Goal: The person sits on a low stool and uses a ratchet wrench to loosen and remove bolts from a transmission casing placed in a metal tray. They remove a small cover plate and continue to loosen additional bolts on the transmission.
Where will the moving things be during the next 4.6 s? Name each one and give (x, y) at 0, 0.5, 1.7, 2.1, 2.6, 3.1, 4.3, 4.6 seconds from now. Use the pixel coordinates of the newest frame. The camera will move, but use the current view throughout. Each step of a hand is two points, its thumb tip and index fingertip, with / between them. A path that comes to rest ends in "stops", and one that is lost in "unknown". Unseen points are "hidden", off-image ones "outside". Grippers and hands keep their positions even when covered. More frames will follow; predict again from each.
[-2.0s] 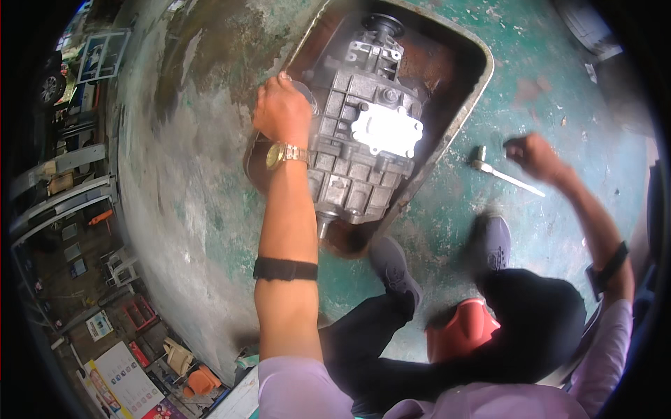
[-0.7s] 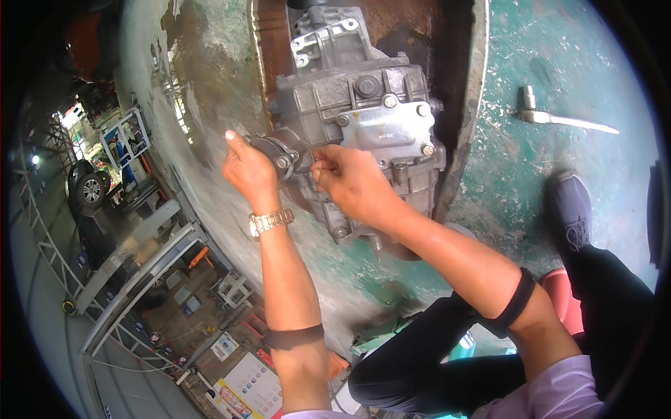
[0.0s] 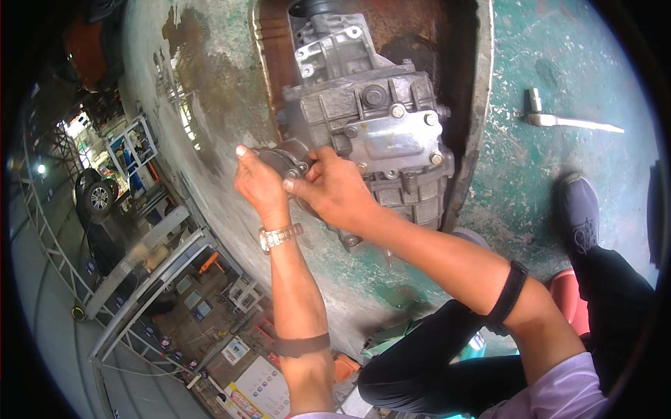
left hand: (238, 145)/(262, 151) (239, 151)/(261, 152) (252, 129)/(251, 133) (247, 126)/(259, 117) (253, 115)/(265, 107) (258, 117)/(264, 108) (256, 123)/(263, 114) (262, 124)/(264, 117)
right hand: (290, 187)/(313, 167) (290, 182)/(304, 158) (317, 156)/(310, 147) (313, 141)/(312, 131) (295, 139)/(301, 125) (323, 140)/(307, 137) (315, 119)/(314, 114) (302, 133)/(306, 122)

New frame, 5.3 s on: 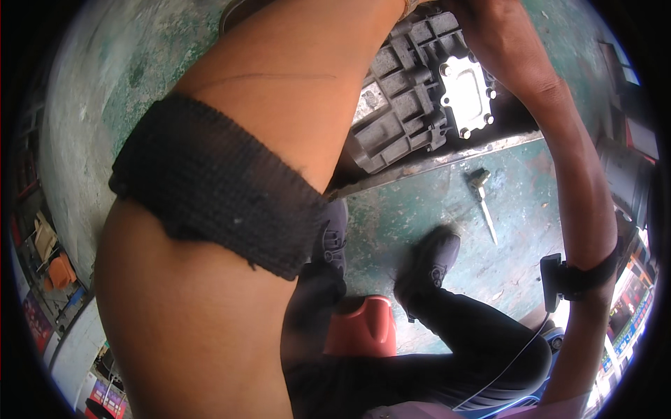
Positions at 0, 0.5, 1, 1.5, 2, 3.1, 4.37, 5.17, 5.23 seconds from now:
right hand: (457, 18)/outside (454, 17)/(446, 2) (449, 4)/outside (452, 11)/outside (452, 12)/(443, 4) (447, 3)/outside outside outside/(409, 9) outside/(407, 4)

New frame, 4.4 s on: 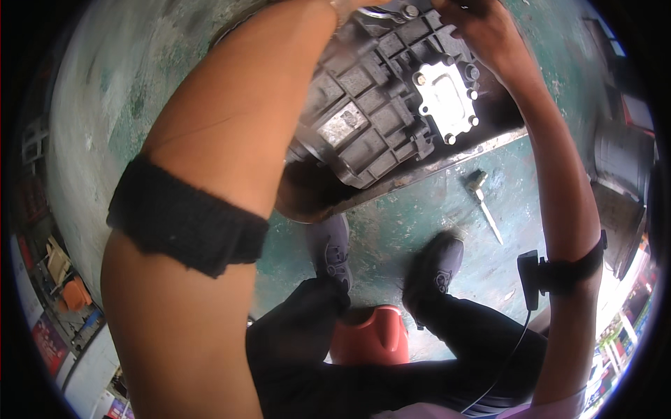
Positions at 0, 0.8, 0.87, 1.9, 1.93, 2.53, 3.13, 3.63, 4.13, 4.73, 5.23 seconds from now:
right hand: outside outside/(379, 22) outside/(376, 18) outside outside (391, 26)/(387, 11) (375, 30)/(393, 16) (480, 67)/(481, 60) (614, 213)/(615, 204) (486, 219)/(492, 208) (471, 205)/(476, 202)

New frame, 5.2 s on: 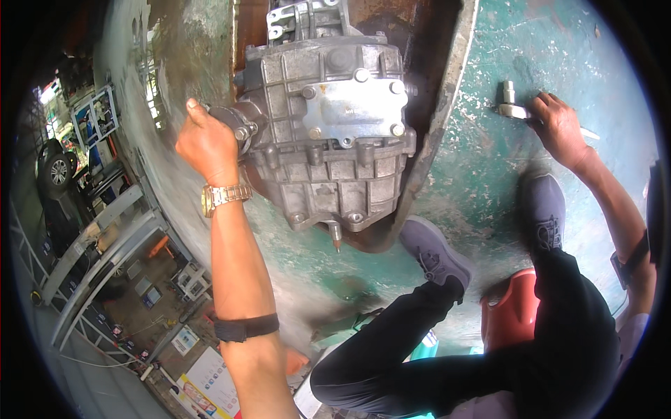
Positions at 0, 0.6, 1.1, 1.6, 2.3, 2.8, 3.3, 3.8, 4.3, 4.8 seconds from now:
chrome ratchet wrench with socket: (540, 118) (541, 125) (390, 45) (251, 101) (227, 108) (263, 101) (261, 114) (233, 121) (270, 131) (223, 120)
left hand: (194, 99)/(207, 118) (195, 99)/(209, 117) (209, 86)/(223, 95) (203, 81)/(228, 93) (200, 81)/(224, 89) (198, 83)/(220, 89) (202, 82)/(224, 95) stops
right hand: (534, 119)/(536, 111) (540, 126)/(543, 118) (444, 45)/outside (283, 75)/(277, 50) (257, 79)/(247, 70) (295, 86)/(303, 58) (282, 108)/(276, 68) (267, 94)/(254, 91) (291, 124)/(304, 90) (259, 91)/(244, 92)

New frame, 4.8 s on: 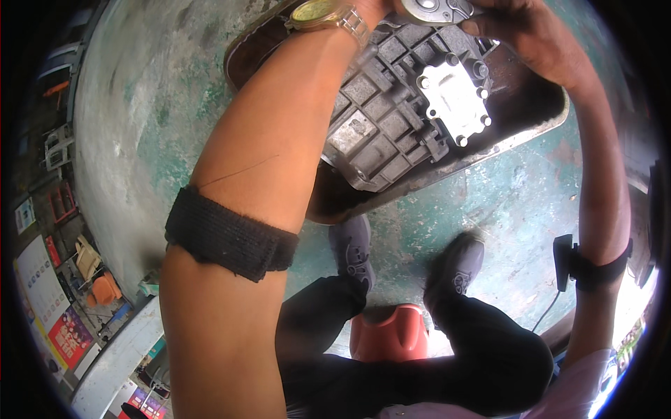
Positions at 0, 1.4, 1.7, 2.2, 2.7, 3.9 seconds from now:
chrome ratchet wrench with socket: (474, 15) (466, 54) (472, 54) (478, 40) (481, 22) (462, 53)
right hand: (480, 34)/(458, 12) (434, 48)/(439, 45) (445, 57)/(458, 45) (457, 50)/(455, 28) (476, 45)/(458, 17) (438, 48)/(443, 24)

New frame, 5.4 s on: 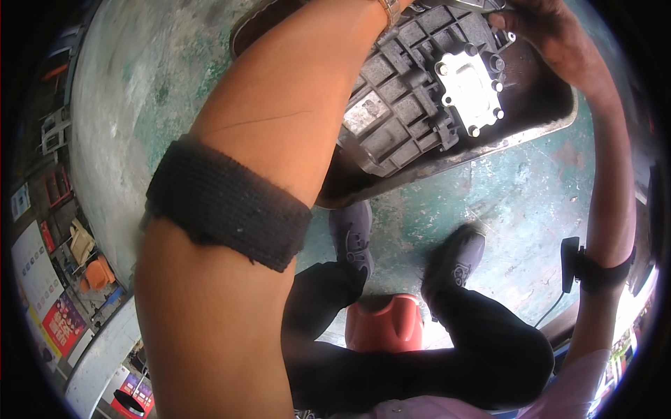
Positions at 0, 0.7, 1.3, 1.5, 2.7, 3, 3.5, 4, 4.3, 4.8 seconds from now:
chrome ratchet wrench with socket: (505, 8) (556, 93) (509, 233) (506, 229) (499, 231) (500, 231) (501, 230) (506, 228) (526, 220) (514, 48)
right hand: (500, 31)/outside (524, 100)/(520, 75) (504, 227)/(511, 216) (501, 228)/(508, 217) (493, 227)/(501, 216) (493, 227)/(501, 216) (496, 223)/(504, 215) (501, 222)/(506, 216) (518, 212)/(526, 200) (506, 58)/(505, 24)

